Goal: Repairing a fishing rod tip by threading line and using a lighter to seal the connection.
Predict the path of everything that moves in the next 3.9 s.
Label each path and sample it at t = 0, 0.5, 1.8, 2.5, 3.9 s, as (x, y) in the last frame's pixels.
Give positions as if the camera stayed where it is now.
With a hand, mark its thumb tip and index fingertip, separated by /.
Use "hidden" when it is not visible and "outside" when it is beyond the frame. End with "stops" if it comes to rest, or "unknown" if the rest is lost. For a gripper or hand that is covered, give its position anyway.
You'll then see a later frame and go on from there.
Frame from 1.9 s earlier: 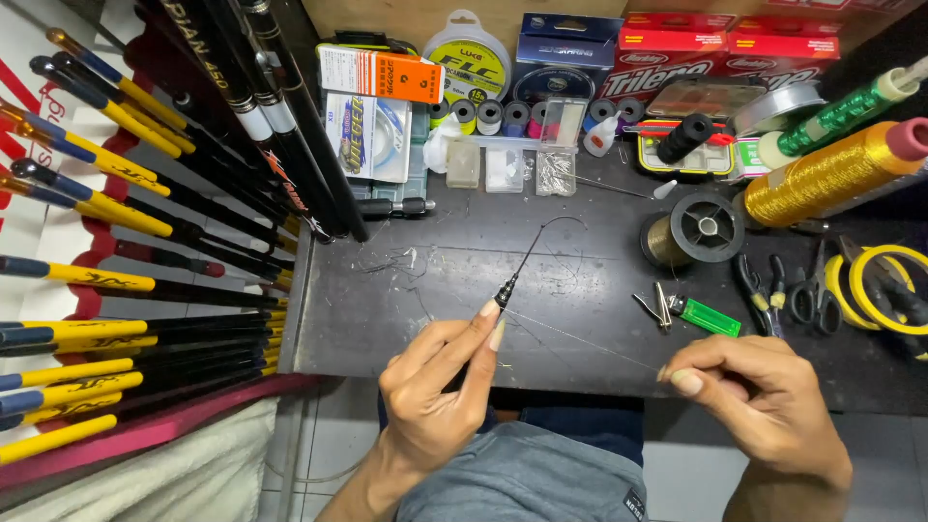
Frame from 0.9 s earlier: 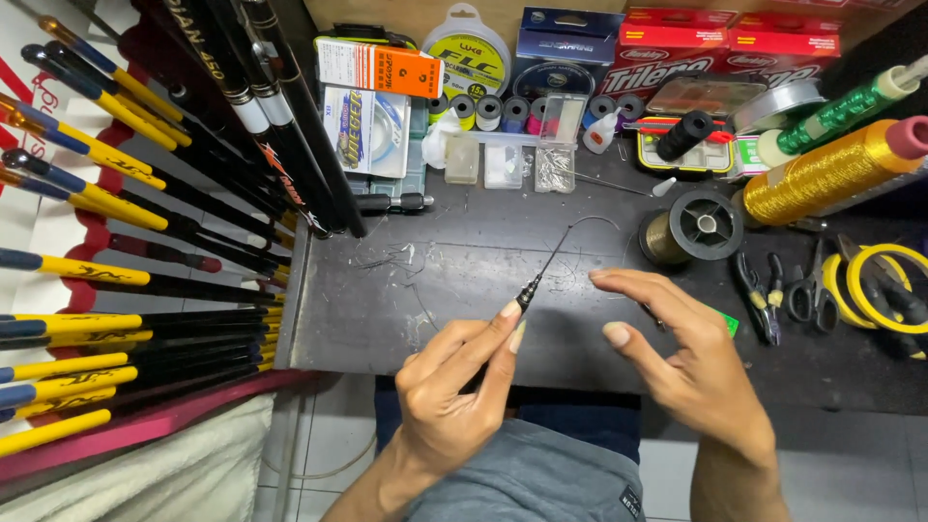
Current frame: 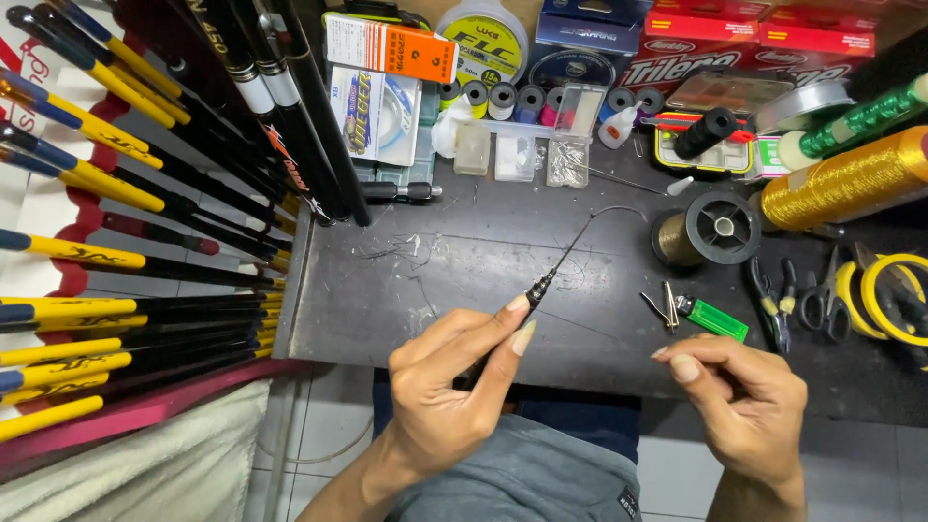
black telescopic fishing rod with thin tip: (538, 291) (547, 305) (563, 325) (575, 323) (561, 316)
thin fishing line: (596, 332) (604, 340) (617, 345) (621, 353) (608, 349)
left hand: (525, 334)/(518, 304) (531, 350)/(530, 316) (535, 354)/(557, 361) (562, 365)/(555, 332) (549, 358)/(541, 325)
right hand: (676, 359)/(667, 363) (691, 365)/(689, 364) (685, 363)/(688, 351) (690, 372)/(690, 366) (677, 369)/(676, 363)

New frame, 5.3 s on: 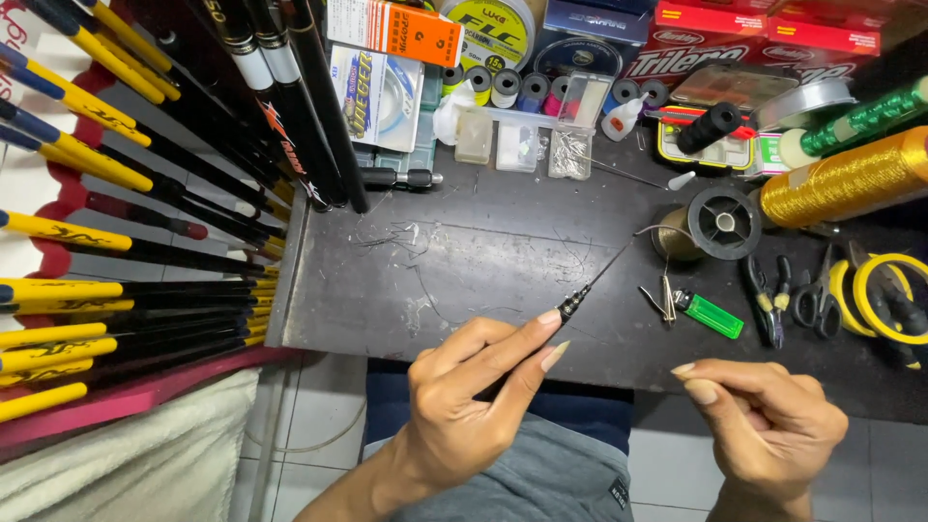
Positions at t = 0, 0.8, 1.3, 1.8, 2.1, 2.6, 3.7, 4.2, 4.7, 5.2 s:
black telescopic fishing rod with thin tip: (568, 307) (568, 310) (565, 312) (573, 317) (573, 322) (579, 325) (581, 327) (581, 324) (584, 336) (585, 334)
thin fishing line: (616, 348) (614, 345) (617, 356) (629, 351) (632, 353) (635, 353) (633, 353) hidden hidden hidden
left hand: (552, 349)/(550, 320) (555, 356)/(549, 318) (548, 361)/(550, 320) (555, 363)/(559, 319) (575, 372)/(551, 338) (580, 371)/(562, 340) (564, 370)/(567, 350) (573, 373)/(556, 352) (568, 376)/(564, 366) (561, 375)/(571, 355)
right hand: (690, 377)/(696, 368) (678, 370)/(680, 359) (709, 398)/(696, 384) (705, 379)/(710, 370) (706, 379)/(711, 370) (703, 381)/(711, 367) (697, 379)/(702, 368) (702, 374)/(709, 366) (694, 369)/(697, 364) (686, 371)/(694, 360)

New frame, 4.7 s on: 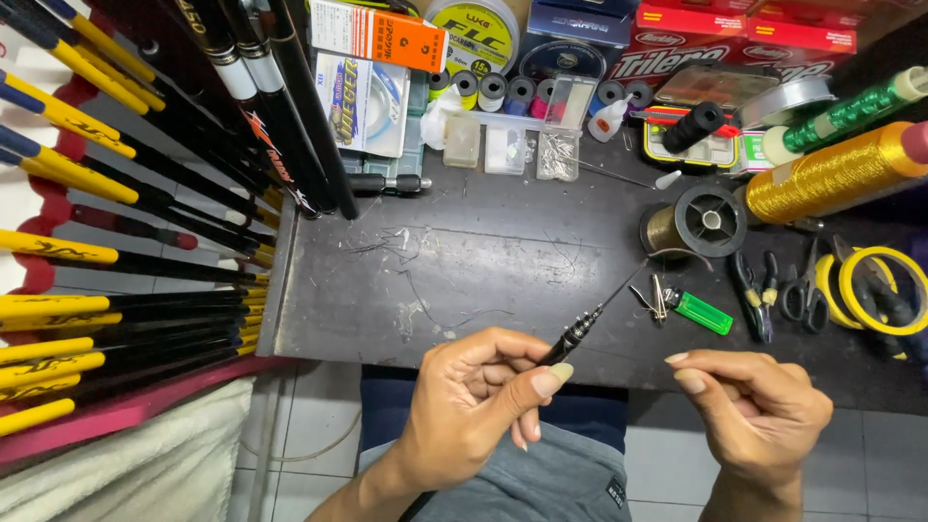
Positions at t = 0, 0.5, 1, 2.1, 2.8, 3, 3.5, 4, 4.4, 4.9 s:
left hand: (557, 377)/(554, 367) (550, 376)/(560, 356) (555, 374)/(544, 344) (560, 380)/(563, 379) (551, 379)/(556, 370) (548, 374)/(572, 367) (567, 386)/(565, 381) (567, 377)/(552, 360) (561, 384)/(574, 377) (568, 365)/(553, 334)
right hand: (684, 366)/(686, 361) (675, 368)/(682, 357) (700, 383)/(710, 371) (668, 372)/(676, 358) (669, 381)/(676, 365) (667, 377)/(674, 365) (664, 377)/(674, 365) (666, 383)/(674, 367) (662, 377)/(672, 362) (664, 387)/(673, 371)

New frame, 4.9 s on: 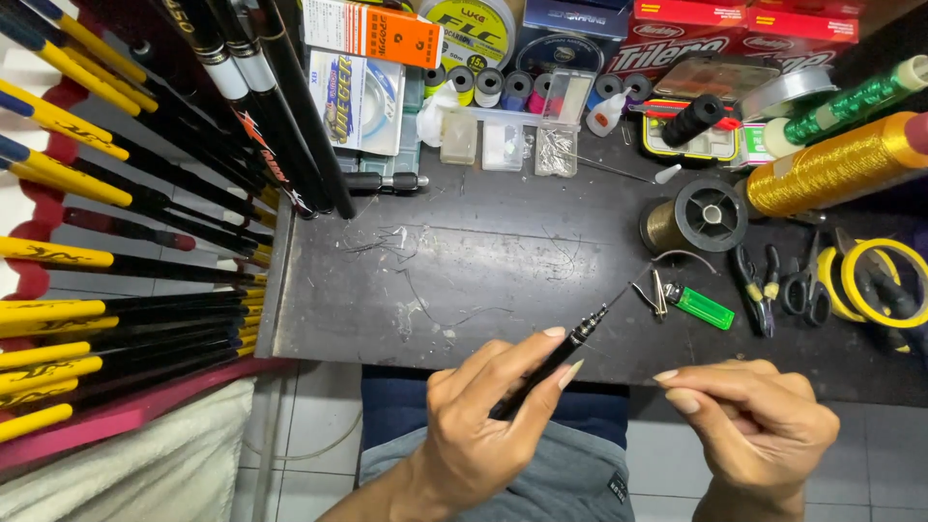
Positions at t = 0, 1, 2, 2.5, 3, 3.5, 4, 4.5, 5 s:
black telescopic fishing rod with thin tip: (581, 332) (564, 322) (510, 313) (518, 325) (509, 323) (521, 325) (526, 310) (548, 308) (552, 303)
left hand: (567, 366)/(552, 334) (548, 351)/(552, 331) (494, 351)/(495, 326) (506, 365)/(500, 336) (495, 364)/(492, 335) (506, 368)/(501, 334) (508, 347)/(511, 321) (528, 345)/(529, 319) (533, 336)/(538, 315)
right hand: (665, 386)/(674, 369) (633, 372)/(618, 331) (605, 331)/(565, 332) (585, 355)/(546, 370) (566, 389)/(545, 347) (556, 351)/(544, 300) (543, 409)/(505, 355) (582, 314)/(567, 311) (614, 316)/(597, 299)

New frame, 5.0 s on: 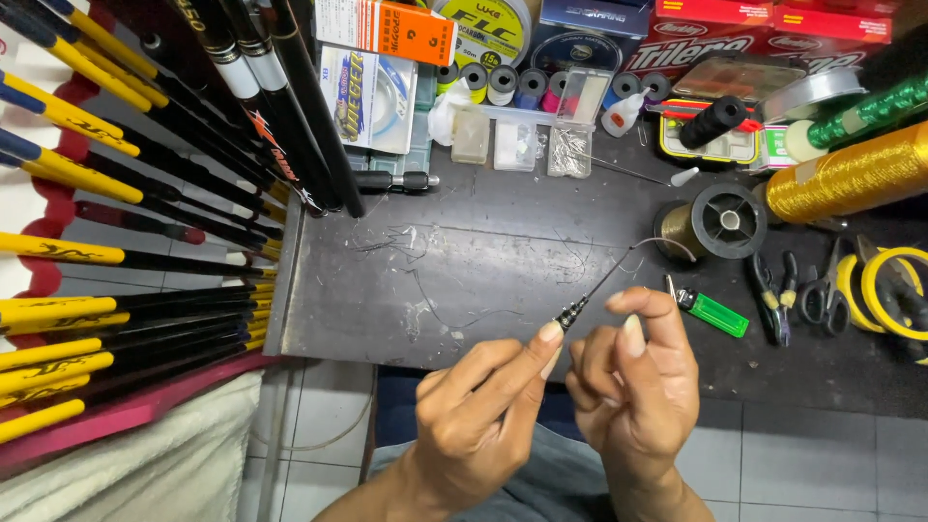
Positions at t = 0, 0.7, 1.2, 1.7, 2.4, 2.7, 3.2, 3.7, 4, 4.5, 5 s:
black telescopic fishing rod with thin tip: (567, 318) (565, 316) (562, 320) (570, 323) (574, 325) (579, 330) (582, 326) (569, 309) (571, 301) (568, 336) (593, 337)
left hand: (546, 350)/(552, 331) (546, 360)/(549, 322) (559, 366)/(536, 352) (543, 359)/(561, 359) (562, 370)/(564, 351) (565, 371)/(557, 370) (570, 360)/(558, 327) (551, 343)/(555, 318) (552, 334)/(556, 310) (550, 376)/(550, 346) (573, 370)/(576, 343)
right hand: (630, 331)/(612, 313) (641, 356)/(658, 253) (653, 348)/(668, 245) (656, 348)/(672, 245) (662, 346)/(684, 244) (658, 347)/(679, 249) (655, 345)/(674, 247) (627, 341)/(631, 241) (702, 390)/(636, 273) (779, 357)/(607, 220) (855, 358)/(590, 193)

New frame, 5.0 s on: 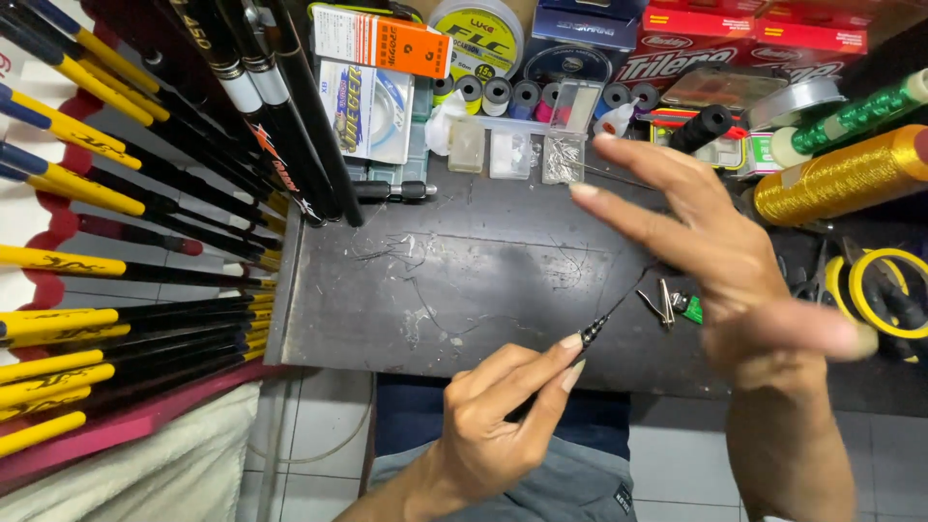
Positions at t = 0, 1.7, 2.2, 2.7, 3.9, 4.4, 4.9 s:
black telescopic fishing rod with thin tip: (589, 335) (286, 293) (290, 290) (407, 318) (513, 318) (531, 319) (533, 318)
thin fishing line: hidden (340, 301) (340, 299) hidden hidden hidden (539, 342)
left hand: (571, 368)/(573, 341) (293, 337)/(264, 311) (303, 331)/(273, 306) (408, 355)/(393, 331) (502, 353)/(498, 328) (519, 353)/(516, 328) (519, 356)/(518, 331)

